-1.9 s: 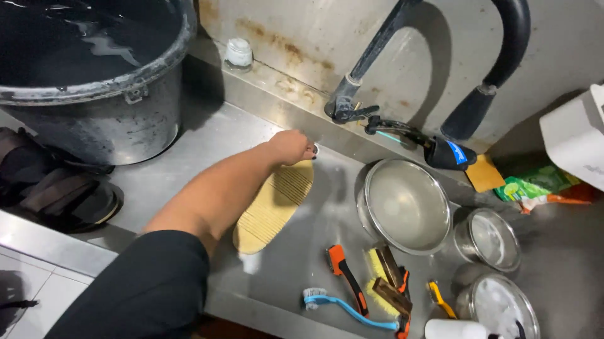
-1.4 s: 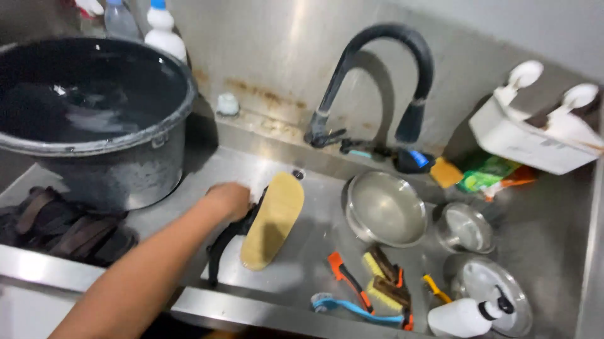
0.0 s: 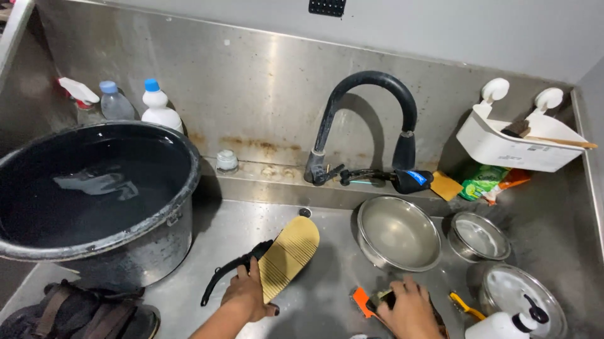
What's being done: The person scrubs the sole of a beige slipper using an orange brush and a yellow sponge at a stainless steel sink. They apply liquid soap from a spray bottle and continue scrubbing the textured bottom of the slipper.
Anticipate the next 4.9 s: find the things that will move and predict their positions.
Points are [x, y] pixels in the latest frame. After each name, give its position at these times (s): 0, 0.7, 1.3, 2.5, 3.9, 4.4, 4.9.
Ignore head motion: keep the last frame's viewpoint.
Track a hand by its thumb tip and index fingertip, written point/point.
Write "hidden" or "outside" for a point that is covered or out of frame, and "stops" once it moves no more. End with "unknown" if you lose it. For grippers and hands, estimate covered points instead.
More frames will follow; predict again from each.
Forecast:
yellow-bristled brush with brown wooden back: [382, 300] [389, 233] [310, 225] [322, 247] [268, 259] [285, 242] [304, 259]
left hand: [279, 312]/[251, 259] [273, 299]/[251, 260] [269, 276]/[252, 259] [272, 299]/[261, 273] [271, 268]/[271, 262] [276, 278]/[278, 264] [270, 279]/[266, 257]
right hand: [385, 304]/[392, 286] [390, 225]/[393, 240] [301, 232]/[299, 227] [310, 257]/[312, 247] [269, 267]/[268, 255] [279, 250]/[278, 251] [302, 267]/[302, 257]

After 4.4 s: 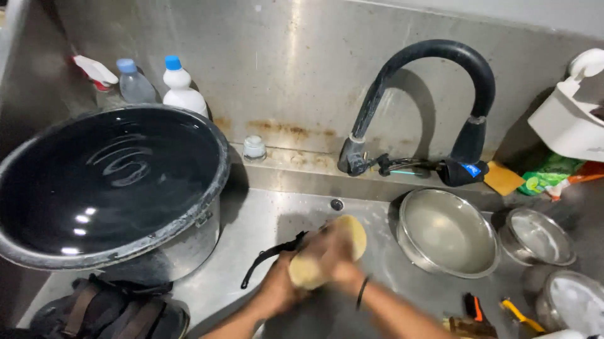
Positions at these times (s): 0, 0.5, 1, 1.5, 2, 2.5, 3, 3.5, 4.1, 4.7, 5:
beige-soled slipper with black straps: [326, 252] [320, 256] [319, 251] [316, 255] [297, 269] [286, 279] [289, 270] [297, 258] [324, 231] [325, 252] [325, 266]
yellow-bristled brush with brown wooden back: [321, 243] [340, 261] [365, 240] [348, 249] [345, 240] [340, 237] [356, 261] [449, 234] [373, 238] [453, 235] [380, 237]
left hand: [312, 282]/[312, 266] [304, 282]/[299, 258] [295, 268]/[295, 257] [304, 280]/[300, 260] [279, 306]/[276, 278] [272, 309]/[256, 284] [264, 289]/[250, 267] [333, 249]/[322, 239] [334, 253]/[336, 249] [310, 256]/[296, 246] [308, 291]/[304, 249]
right hand: [314, 252]/[313, 252] [339, 271]/[338, 259] [358, 247]/[362, 230] [351, 259]/[346, 242] [331, 253]/[335, 245] [326, 244]/[332, 234] [351, 254]/[349, 247] [424, 233]/[431, 229] [360, 249]/[365, 232] [428, 234]/[443, 230] [373, 243]/[370, 237]

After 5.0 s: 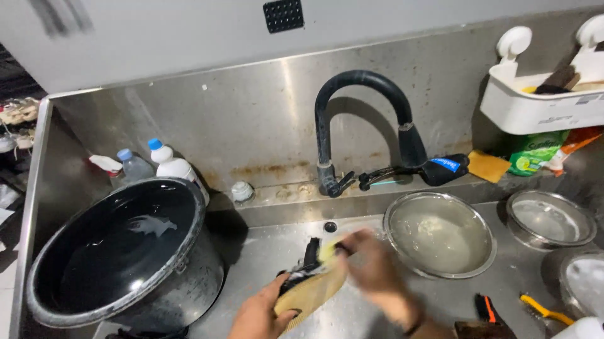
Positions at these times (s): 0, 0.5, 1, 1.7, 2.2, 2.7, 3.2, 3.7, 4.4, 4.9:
beige-soled slipper with black straps: [310, 286] [295, 306] [301, 294] [309, 277] [308, 267] [283, 277] [291, 295] [304, 297] [327, 296] [322, 301]
yellow-bristled brush with brown wooden back: [336, 250] [309, 280] [353, 255] [342, 247] [338, 247] [394, 304] [451, 303] stops
orange brush with black handle: hidden hidden hidden hidden hidden outside outside [445, 264] [346, 260] [321, 274]
left hand: [294, 313]/[288, 273] outside/[292, 296] unknown
right hand: [340, 257]/[340, 251] [306, 291]/[312, 283] [345, 257]/[350, 246] [336, 256]/[342, 251] [343, 249]/[339, 240] [391, 319]/[390, 302] outside/[464, 338] [464, 278]/[465, 265] [351, 266]/[360, 267] [325, 268]/[333, 274]

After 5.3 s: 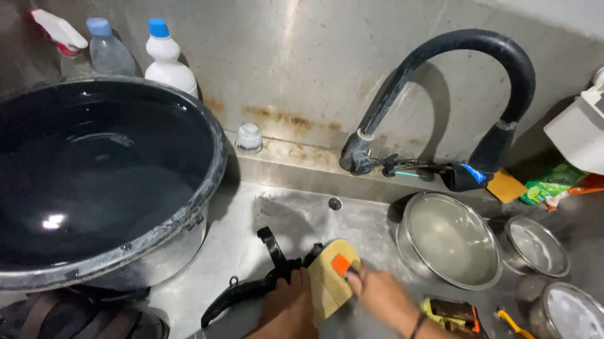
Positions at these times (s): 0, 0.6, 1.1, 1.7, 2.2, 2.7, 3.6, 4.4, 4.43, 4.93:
beige-soled slipper with black straps: [326, 282] [329, 275] [330, 277] [312, 270] [311, 270] [312, 266] [314, 267] [320, 273] [321, 273] [330, 264]
orange brush with black handle: [346, 269] [347, 281] [358, 272] [426, 241] [336, 280] [330, 274] [326, 257] [350, 266] [356, 277] [382, 246]
left hand: [310, 325]/[305, 275] [319, 323]/[307, 265] [318, 327]/[309, 267] [287, 307]/[301, 250] [307, 298]/[297, 261] [313, 292]/[300, 261] [321, 292]/[300, 259] [322, 307]/[306, 264] [320, 311]/[305, 260] [305, 305]/[296, 272]
right hand: [351, 266]/[361, 272] [352, 285]/[359, 292] [361, 279]/[366, 292] [427, 265]/[427, 241] [346, 294]/[333, 277] [344, 290]/[334, 282] [335, 274]/[329, 270] [361, 281]/[350, 265] [372, 289]/[355, 273] [392, 276]/[385, 258]

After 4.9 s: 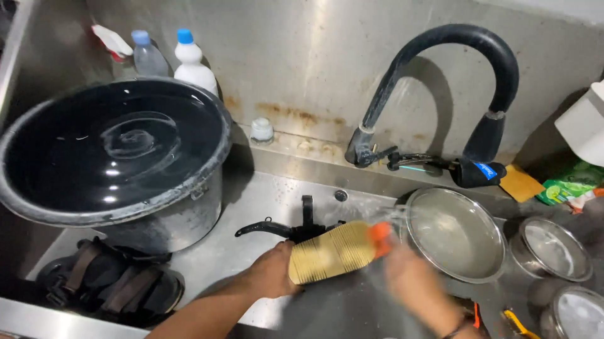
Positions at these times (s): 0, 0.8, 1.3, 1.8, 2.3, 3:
beige-soled slipper with black straps: [329, 252] [334, 251] [334, 247] [323, 246] [328, 233] [304, 245]
orange brush with black handle: [381, 240] [320, 263] [309, 259] [358, 260] [384, 218] [343, 243]
left hand: [302, 287]/[297, 257] [301, 255]/[304, 249] [309, 279]/[293, 213] [298, 279]/[287, 214] [306, 242]/[284, 210] [276, 255]/[269, 235]
right hand: [391, 270]/[386, 253] [333, 282]/[328, 252] [323, 278]/[319, 252] [374, 273]/[374, 254] [401, 220]/[395, 226] [348, 242]/[348, 246]

